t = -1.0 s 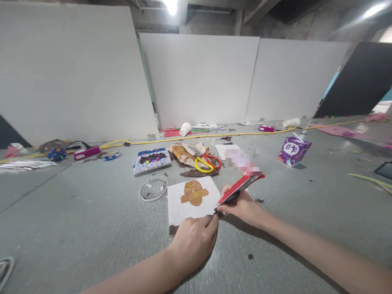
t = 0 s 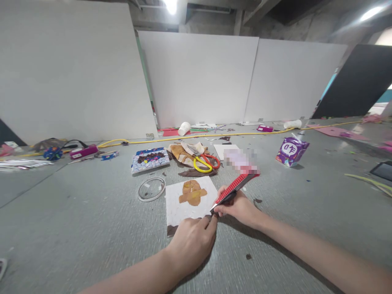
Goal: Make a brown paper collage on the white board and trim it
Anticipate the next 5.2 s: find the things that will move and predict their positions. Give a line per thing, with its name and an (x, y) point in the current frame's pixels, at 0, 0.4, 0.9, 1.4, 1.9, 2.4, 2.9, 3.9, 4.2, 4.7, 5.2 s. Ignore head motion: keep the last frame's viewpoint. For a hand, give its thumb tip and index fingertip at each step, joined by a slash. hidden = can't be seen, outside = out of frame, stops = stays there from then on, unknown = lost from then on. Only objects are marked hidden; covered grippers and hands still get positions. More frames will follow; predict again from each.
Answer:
left hand: (210, 228)/(216, 219) (209, 228)/(216, 220) (208, 229)/(216, 219) (209, 231)/(213, 228) (208, 231)/(213, 229) (208, 231)/(214, 226) (208, 231)/(214, 227) (214, 228)/(216, 228) stops
right hand: (212, 208)/(220, 203) (213, 209)/(219, 205) (216, 200)/(224, 194) (214, 198)/(220, 206) (213, 204)/(219, 204) (214, 199)/(220, 209) (213, 204)/(221, 208) (214, 198)/(223, 210) (214, 198)/(221, 209) (214, 200)/(220, 209) (214, 202)/(219, 208)

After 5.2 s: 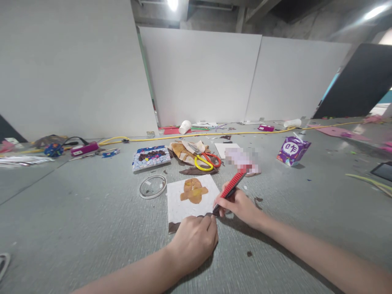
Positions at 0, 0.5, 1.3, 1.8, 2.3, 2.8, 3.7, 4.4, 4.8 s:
red and black utility knife: (232, 185) (232, 185) (253, 193) (248, 193) (251, 194) (248, 196) (252, 189) stops
left hand: (214, 227)/(216, 228) (214, 226)/(216, 228) (213, 227)/(216, 221) stops
right hand: (215, 200)/(220, 206) (214, 203)/(220, 208) (223, 197)/(225, 207) (221, 199)/(226, 209) (221, 199)/(225, 209) (218, 203)/(225, 214) (221, 195)/(222, 205) (221, 197)/(223, 208) (223, 197)/(227, 208)

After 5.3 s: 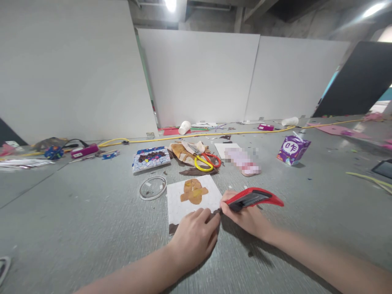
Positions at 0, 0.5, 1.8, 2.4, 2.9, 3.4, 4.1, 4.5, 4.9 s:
red and black utility knife: (252, 198) (258, 218) (253, 205) (254, 203) (254, 208) (257, 214) (254, 190) (248, 207) (222, 201)
left hand: (212, 229)/(218, 223) (206, 212)/(211, 211) (204, 218)/(208, 223) (204, 218)/(208, 224) (204, 218)/(209, 224) (204, 218)/(208, 224) (211, 223)/(219, 219) (221, 231)/(227, 222) (232, 234)/(225, 219)
right hand: (223, 202)/(227, 211) (225, 192)/(227, 195) (223, 214)/(223, 214) (224, 212)/(224, 212) (224, 216)/(223, 216) (226, 218)/(225, 218) (225, 200)/(225, 198) (225, 189)/(225, 181) (223, 192)/(219, 169)

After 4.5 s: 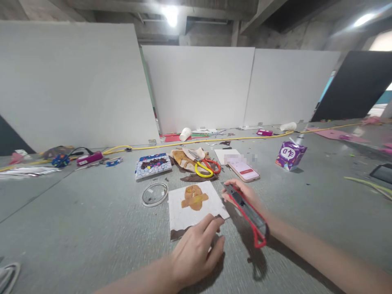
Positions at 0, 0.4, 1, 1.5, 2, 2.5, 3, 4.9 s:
red and black utility knife: (247, 212) (221, 208) (235, 194) (233, 196) (241, 188) (252, 203) stops
white board with brown paper collage: (196, 207) (196, 207) (196, 207) (196, 207) (196, 209) (197, 208) (207, 172) (177, 190)
scissors with red and yellow handles: (201, 164) (201, 164) (201, 164) (201, 164) (201, 164) (201, 164) hidden (231, 159)
left hand: (221, 236)/(227, 227) (231, 240)/(225, 225) (214, 234)/(219, 217) (211, 234)/(219, 224) (178, 198)/(176, 198) (176, 195)/(169, 204) (173, 173)/(174, 179) (188, 196)/(190, 204)
right hand: (225, 195)/(225, 187) (223, 198)/(219, 175) (231, 177)/(229, 192) (228, 186)/(228, 189) (243, 189)/(238, 188) (223, 203)/(223, 214) (228, 187)/(228, 181) (229, 171)/(234, 170)

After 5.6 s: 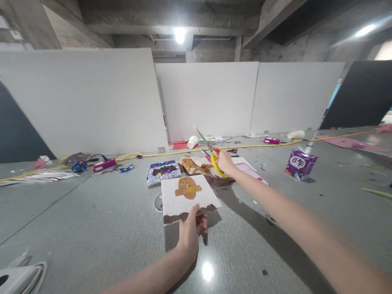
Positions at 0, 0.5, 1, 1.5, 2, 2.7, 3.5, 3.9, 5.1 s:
white board with brown paper collage: (189, 197) (189, 194) (193, 195) (184, 197) (175, 193) stops
scissors with red and yellow handles: (211, 153) (209, 160) (236, 194) (235, 200) (232, 197) (235, 197) stops
left hand: (200, 203)/(202, 213) (200, 202)/(201, 212) (208, 206)/(210, 217) (206, 199)/(210, 216) (200, 192)/(204, 204) stops
right hand: (213, 161)/(216, 161) (209, 166)/(212, 169) (221, 204)/(227, 204) (229, 206)/(235, 205) (228, 205)/(235, 200) (233, 205)/(241, 198) stops

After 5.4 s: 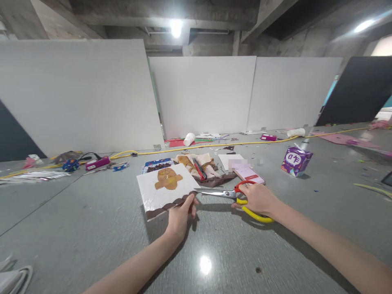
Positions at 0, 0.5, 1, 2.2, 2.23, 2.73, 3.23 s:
white board with brown paper collage: (169, 189) (179, 182) (185, 177) (180, 173) stops
left hand: (195, 193)/(197, 205) (196, 200)/(194, 208) (197, 195)/(190, 191) stops

